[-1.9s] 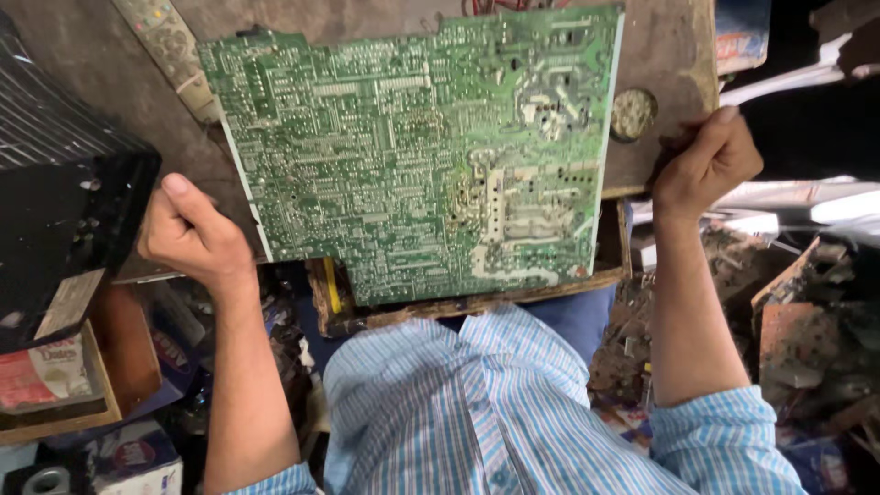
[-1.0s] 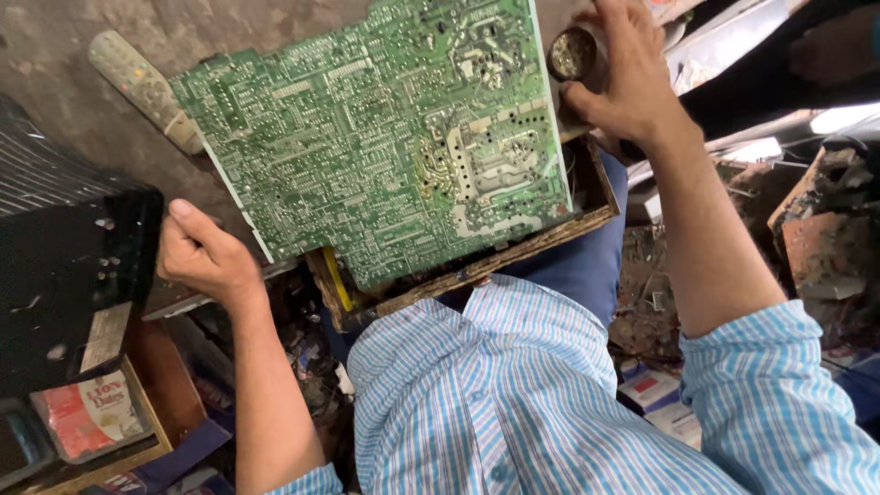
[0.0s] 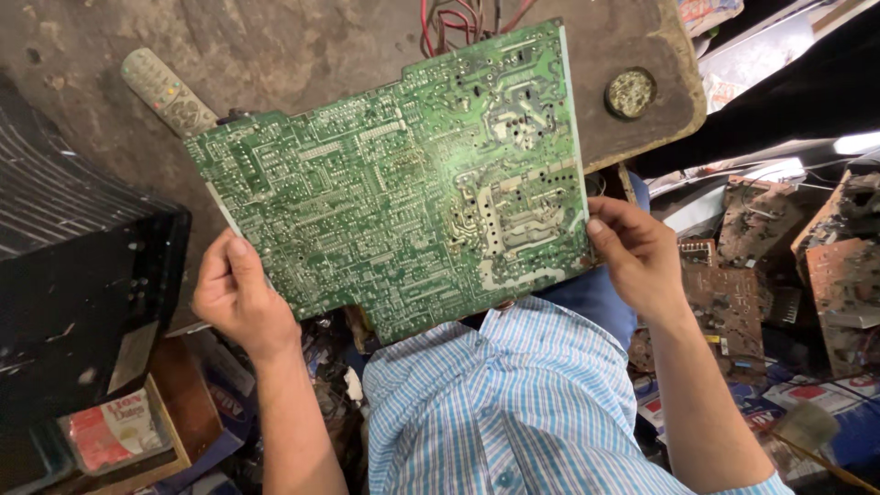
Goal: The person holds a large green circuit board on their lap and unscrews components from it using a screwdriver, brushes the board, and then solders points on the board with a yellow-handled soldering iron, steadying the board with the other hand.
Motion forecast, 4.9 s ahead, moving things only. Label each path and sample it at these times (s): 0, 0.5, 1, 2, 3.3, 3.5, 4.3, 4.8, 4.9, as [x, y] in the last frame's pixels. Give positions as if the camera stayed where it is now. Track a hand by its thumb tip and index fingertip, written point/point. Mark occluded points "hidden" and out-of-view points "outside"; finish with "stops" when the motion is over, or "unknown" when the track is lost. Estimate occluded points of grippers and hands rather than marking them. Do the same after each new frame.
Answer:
large green circuit board: [406, 190] [406, 191] [406, 188] [403, 185] [426, 185] [425, 184] [434, 204] stops
wooden drawer: [495, 289] [495, 289] [495, 289] [495, 289] [495, 289] [495, 289] [495, 289] [495, 289] [514, 302]
left hand: [237, 240]/[243, 224] [231, 254]/[236, 237] [230, 254]/[236, 231] [238, 243]/[243, 228] [250, 226]/[258, 223] [248, 229]/[256, 224] [220, 248]/[243, 245] [209, 262]/[226, 258] [196, 290]/[222, 282]
right hand: [592, 223]/[584, 201] [564, 81]/[566, 61] [543, 75]/[555, 57] [551, 70]/[564, 55] [558, 100]/[514, 70] [583, 77]/[582, 40] [592, 312]/[591, 318] [645, 251]/[645, 252] [603, 273]/[619, 254]

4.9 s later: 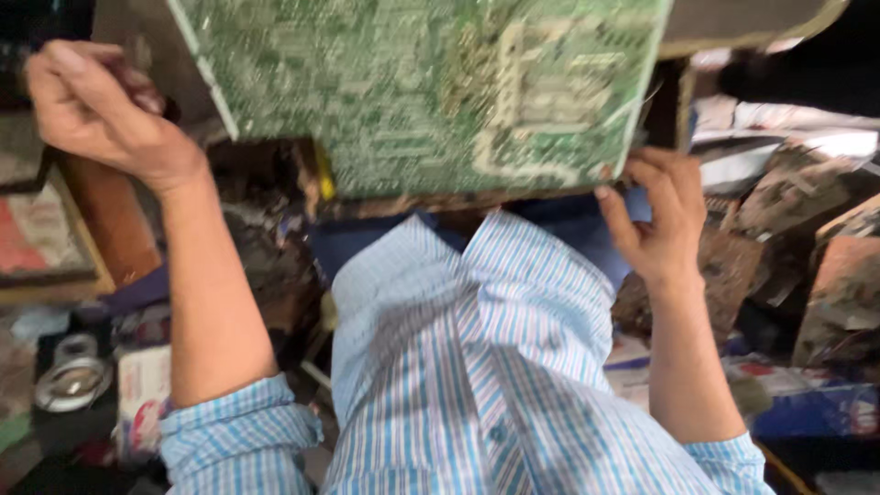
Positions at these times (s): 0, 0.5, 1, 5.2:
wooden drawer: [488, 195] [512, 154] [512, 204] [497, 209]
left hand: [68, 67]/[121, 76] [344, 216]/[329, 188] [355, 301]/[349, 276] [406, 204]/[390, 184]
right hand: [602, 190]/[628, 173] [605, 193]/[630, 168] [597, 274]/[614, 250] unknown

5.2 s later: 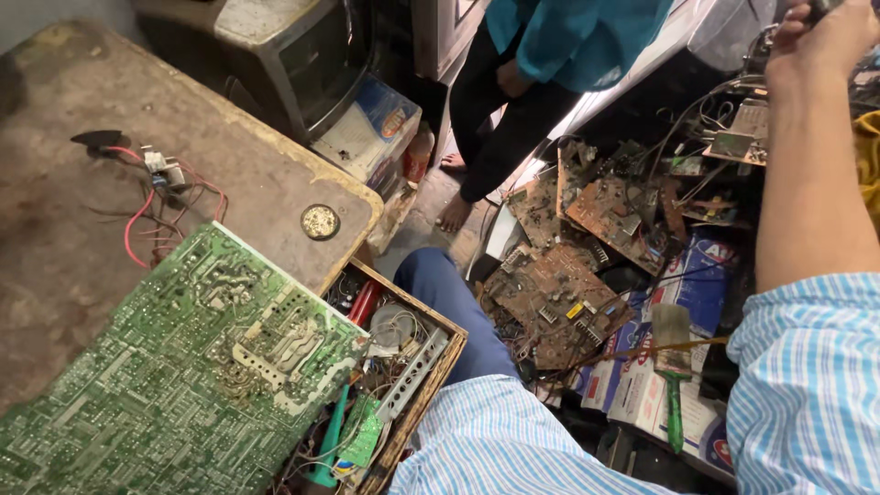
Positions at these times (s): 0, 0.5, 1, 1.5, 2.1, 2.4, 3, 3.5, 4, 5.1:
yellow-handled screwdriver: hidden hidden hidden hidden hidden hidden hidden hidden [367, 488] [381, 276]

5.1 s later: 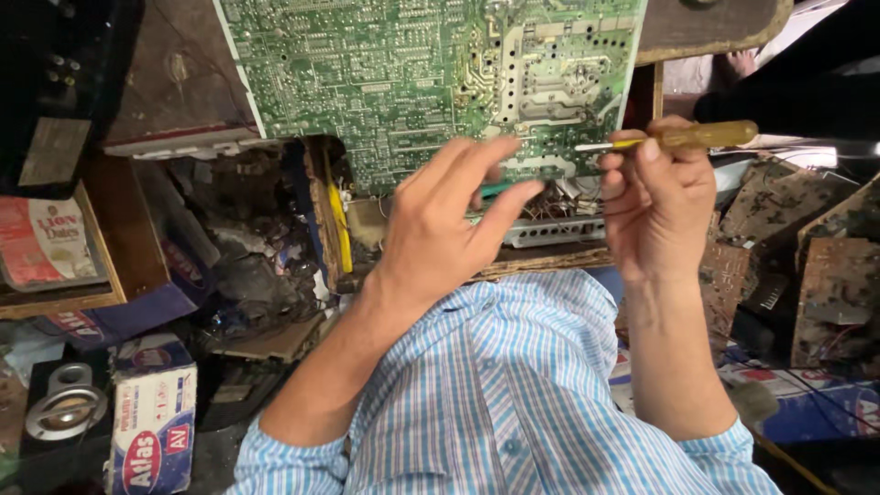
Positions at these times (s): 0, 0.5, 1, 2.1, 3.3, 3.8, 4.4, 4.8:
large green circuit board: [440, 62] [440, 62] [440, 62] [423, 1] [425, 4] [424, 11] [429, 11] [431, 7]
yellow-handled screwdriver: [667, 139] [631, 155] [759, 91] outside outside outside outside outside
left hand: [529, 193]/[513, 156] [468, 145]/[463, 140] [117, 3]/[177, 71] [208, 21]/outside [210, 19]/outside outside outside outside
right hand: [649, 144]/[658, 128] [610, 163]/[626, 133] [719, 93]/[751, 66] outside outside outside outside outside

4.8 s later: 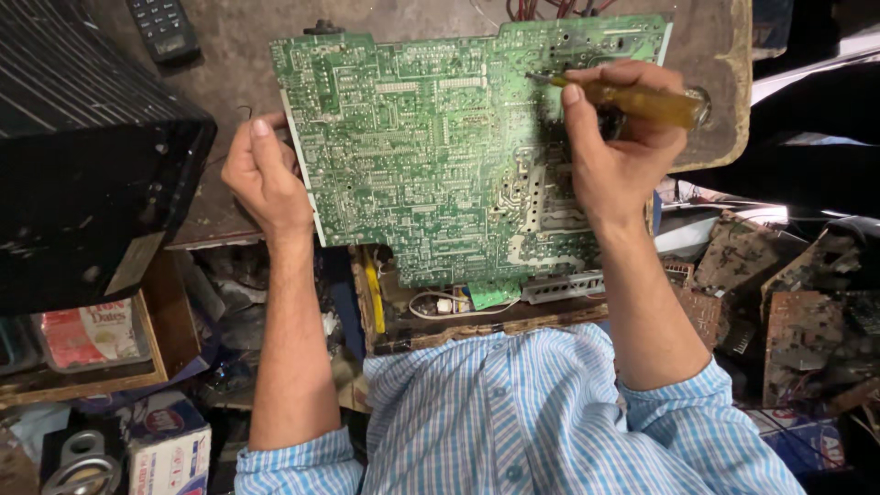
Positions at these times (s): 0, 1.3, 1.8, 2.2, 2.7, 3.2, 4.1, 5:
yellow-handled screwdriver: [619, 95] [633, 113] [742, 155] [755, 132] [789, 188] [753, 167] hidden [663, 62]
left hand: [258, 123]/[290, 122] [258, 124]/[290, 127] [232, 126]/[274, 128] [226, 124]/[271, 128] [220, 110]/[269, 120] [201, 117]/[236, 162] [218, 122]/[251, 170] [245, 114]/[275, 160]
right hand: [580, 85]/[621, 68] [588, 104]/[633, 86] [719, 144]/[746, 131] [721, 125]/[745, 119] [761, 171]/[793, 168] [695, 150]/[746, 134] outside [610, 52]/[656, 35]

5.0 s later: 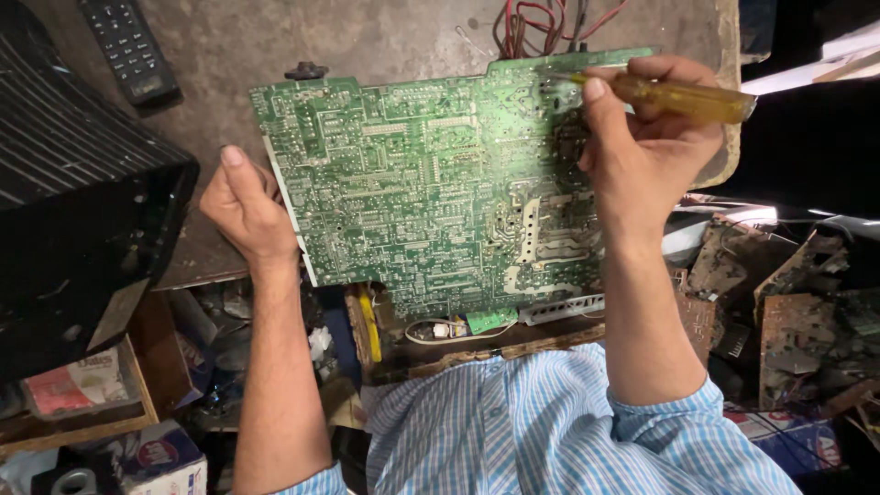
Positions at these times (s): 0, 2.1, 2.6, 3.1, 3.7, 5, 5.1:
large green circuit board: [451, 186] [483, 323] stops
yellow-handled screwdriver: [653, 92] hidden [548, 327] [526, 324] [526, 324] hidden hidden
yellow toothbrush: [369, 322] [369, 322] [369, 322] [369, 322] [363, 285] [359, 360] [471, 358]
right hand: [601, 86]/[646, 68] [688, 299]/[688, 294] [574, 348]/[565, 319] [561, 359]/[554, 332] [559, 361]/[555, 332] [565, 371]/[562, 334] [562, 387]/[551, 331]

